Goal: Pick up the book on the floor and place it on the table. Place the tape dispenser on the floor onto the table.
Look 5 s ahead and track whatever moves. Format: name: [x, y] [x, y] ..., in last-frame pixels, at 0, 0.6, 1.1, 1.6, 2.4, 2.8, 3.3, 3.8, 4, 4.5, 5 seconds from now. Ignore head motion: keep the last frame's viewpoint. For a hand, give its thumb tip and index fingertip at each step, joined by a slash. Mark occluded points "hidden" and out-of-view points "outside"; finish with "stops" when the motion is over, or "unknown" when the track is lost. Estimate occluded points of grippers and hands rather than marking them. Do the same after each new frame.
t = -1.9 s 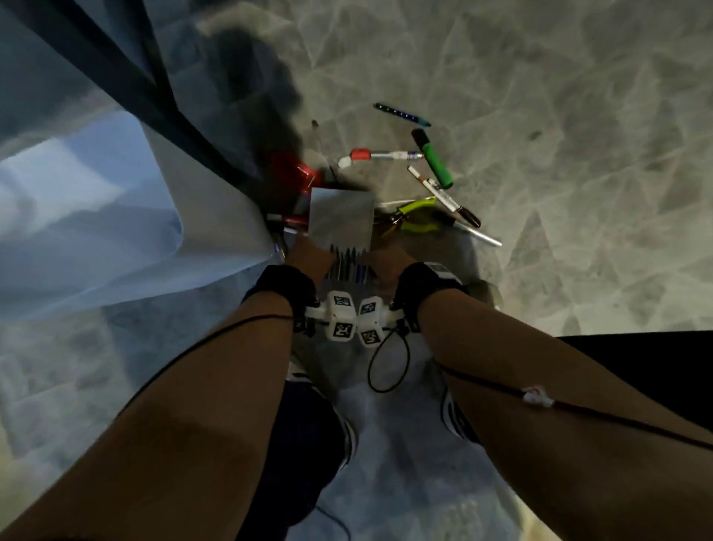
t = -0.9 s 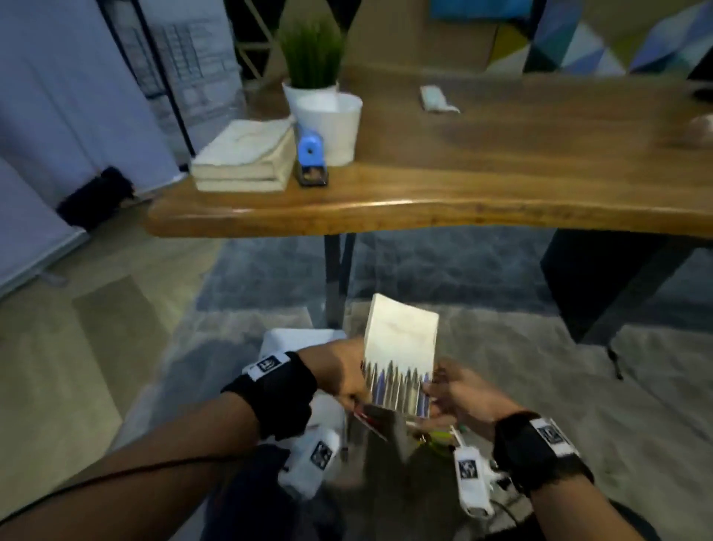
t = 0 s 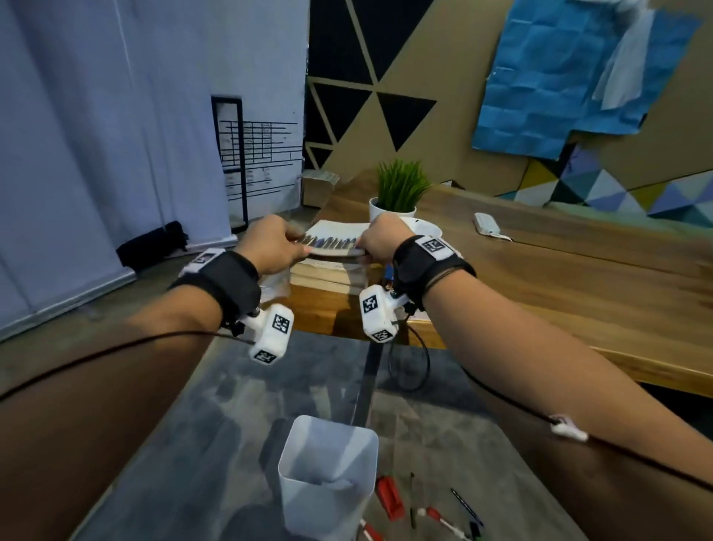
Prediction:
red tape dispenser: [389, 496] [389, 496] [389, 496] [389, 496] [397, 500] [393, 502] [430, 511] [459, 481] [462, 455] [437, 293] [429, 293]
left hand: [312, 250]/[303, 239] [315, 270]/[307, 245] [322, 281]/[315, 242] [449, 501]/[443, 479] [410, 522]/[395, 483] [408, 526]/[390, 488] [447, 535]/[436, 507] [489, 521]/[488, 461] [481, 496]/[481, 404] [294, 241]/[291, 254] [299, 242]/[293, 290]
right hand: [360, 245]/[358, 250] [345, 273]/[353, 269] [358, 292]/[360, 265] [480, 513]/[478, 514] outside outside [441, 520]/[437, 533] [460, 475]/[473, 429] [466, 452]/[467, 418] [443, 275]/[443, 270] [421, 267]/[431, 257]

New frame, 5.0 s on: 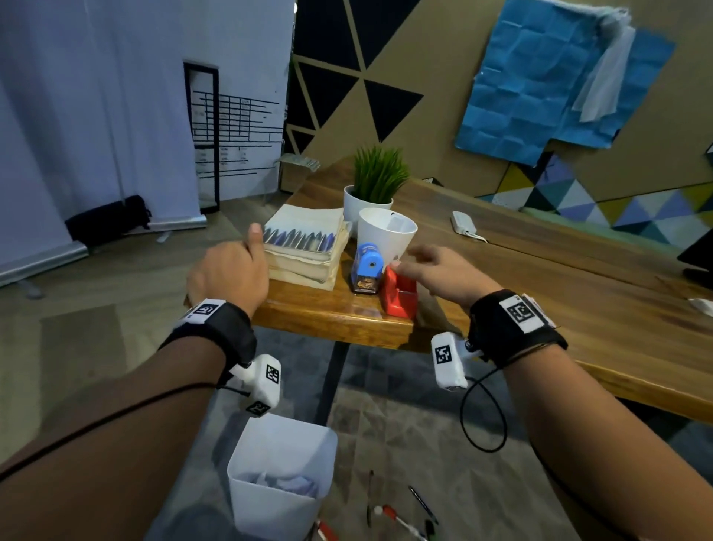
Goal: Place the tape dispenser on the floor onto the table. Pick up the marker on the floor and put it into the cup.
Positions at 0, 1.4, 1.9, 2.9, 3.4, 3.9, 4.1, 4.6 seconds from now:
brown marker with silver cap: outside outside outside outside outside outside outside [333, 525]
left hand: [259, 225]/[250, 279] [264, 227]/[253, 273] [265, 226]/[254, 273] [295, 326]/[277, 312] [365, 533]/[358, 540] outside outside [331, 540]/[331, 521]
right hand: [392, 262]/[404, 252] [396, 280]/[414, 238] [417, 239]/[413, 237] [483, 485]/[479, 486] outside outside outside outside

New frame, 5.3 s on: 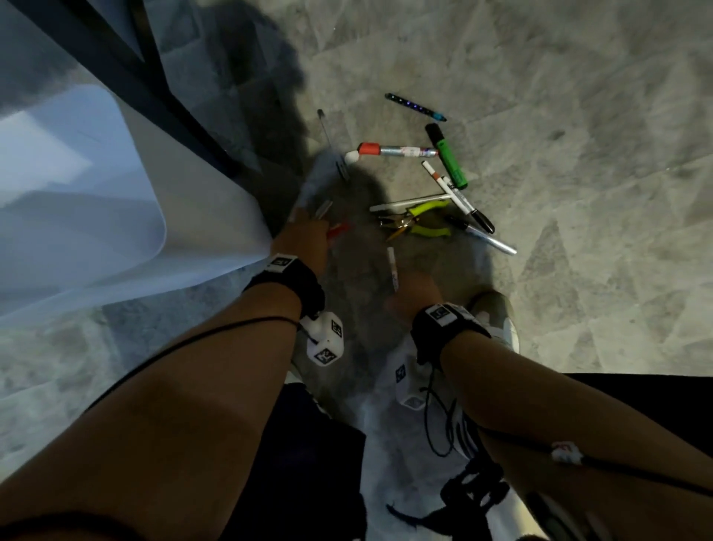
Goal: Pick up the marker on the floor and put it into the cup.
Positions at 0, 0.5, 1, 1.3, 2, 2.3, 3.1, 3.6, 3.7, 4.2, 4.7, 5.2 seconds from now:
red marker with white end: [332, 232] [321, 183] hidden hidden hidden hidden hidden hidden hidden hidden hidden hidden
brown marker with silver cap: [321, 212] [247, 170] hidden hidden hidden hidden hidden hidden hidden hidden hidden hidden
thin white marker with orange band: [392, 270] [401, 190] hidden hidden hidden hidden hidden hidden hidden hidden hidden hidden
left hand: [327, 234]/[322, 229] [345, 196]/[327, 216] unknown
right hand: [388, 298]/[394, 292] [388, 266]/[382, 266] unknown

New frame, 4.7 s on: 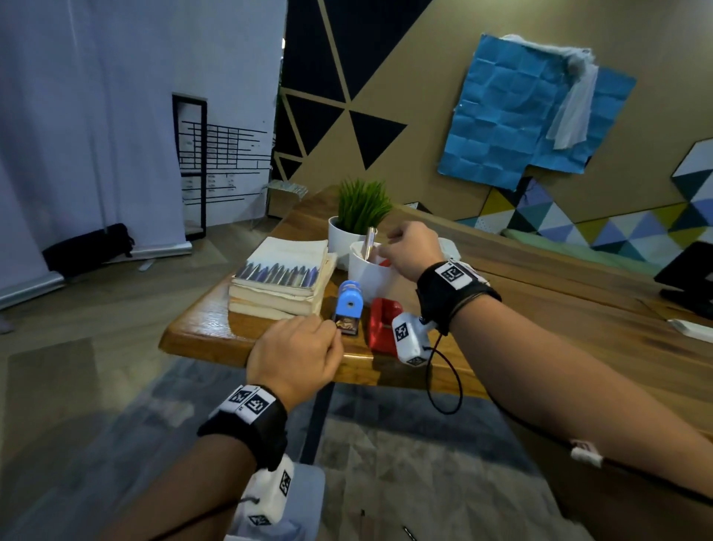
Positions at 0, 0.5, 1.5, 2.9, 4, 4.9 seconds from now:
slim white pen: hidden hidden outside [415, 485] [383, 231] hidden
silver marker with black cap: hidden outside outside [433, 494] [425, 292] [399, 229]
left hand: [335, 333]/[322, 346] [344, 334]/[321, 358] outside [411, 512]/[404, 507] [386, 252]/[369, 250] [344, 328]/[330, 341]
right hand: [380, 253]/[384, 250] [475, 406]/[475, 409] outside [425, 504]/[426, 489] [421, 291]/[418, 285] [393, 234]/[397, 231]

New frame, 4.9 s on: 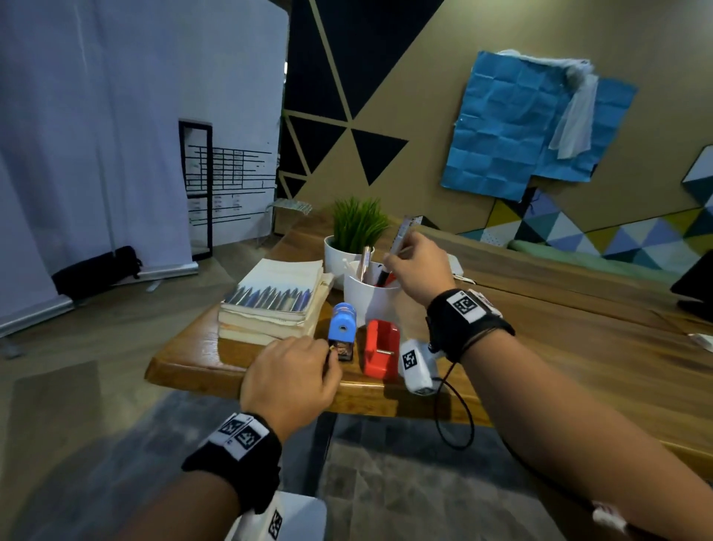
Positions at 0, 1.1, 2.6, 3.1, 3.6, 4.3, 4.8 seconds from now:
red marker with white end: [390, 279] [362, 260] hidden hidden hidden hidden [376, 263]
silver marker with black cap: [394, 249] [351, 267] stops
grey marker with red cap: outside outside outside outside outside outside [372, 460]
pair of thin white markers, one black-capped: outside outside outside outside outside outside [441, 435]
left hand: [337, 355]/[323, 369] [329, 356]/[316, 368] outside outside outside outside [398, 462]/[366, 466]
right hand: [388, 254]/[392, 251] [367, 280]/[357, 270] outside outside outside outside [432, 448]/[429, 443]

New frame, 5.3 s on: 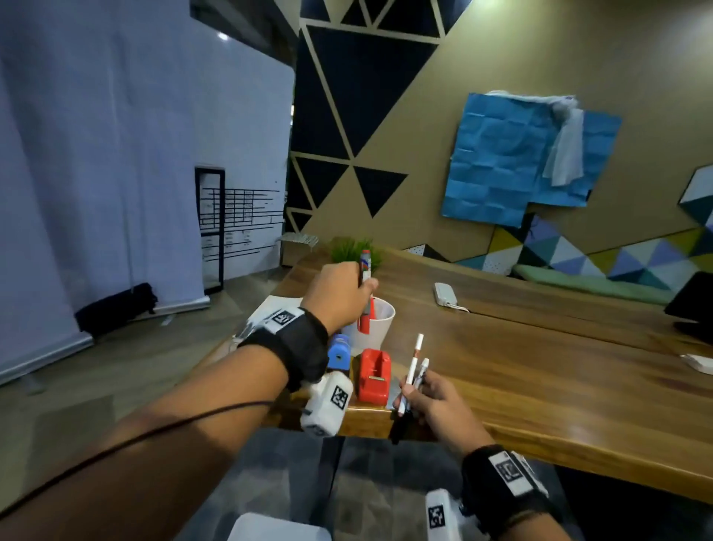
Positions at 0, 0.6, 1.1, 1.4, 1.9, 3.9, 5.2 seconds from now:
grey marker with red cap: [365, 290] [382, 292] [358, 304] [358, 304] [358, 304] hidden hidden
left hand: [376, 279]/[362, 290] [397, 304]/[367, 308] unknown

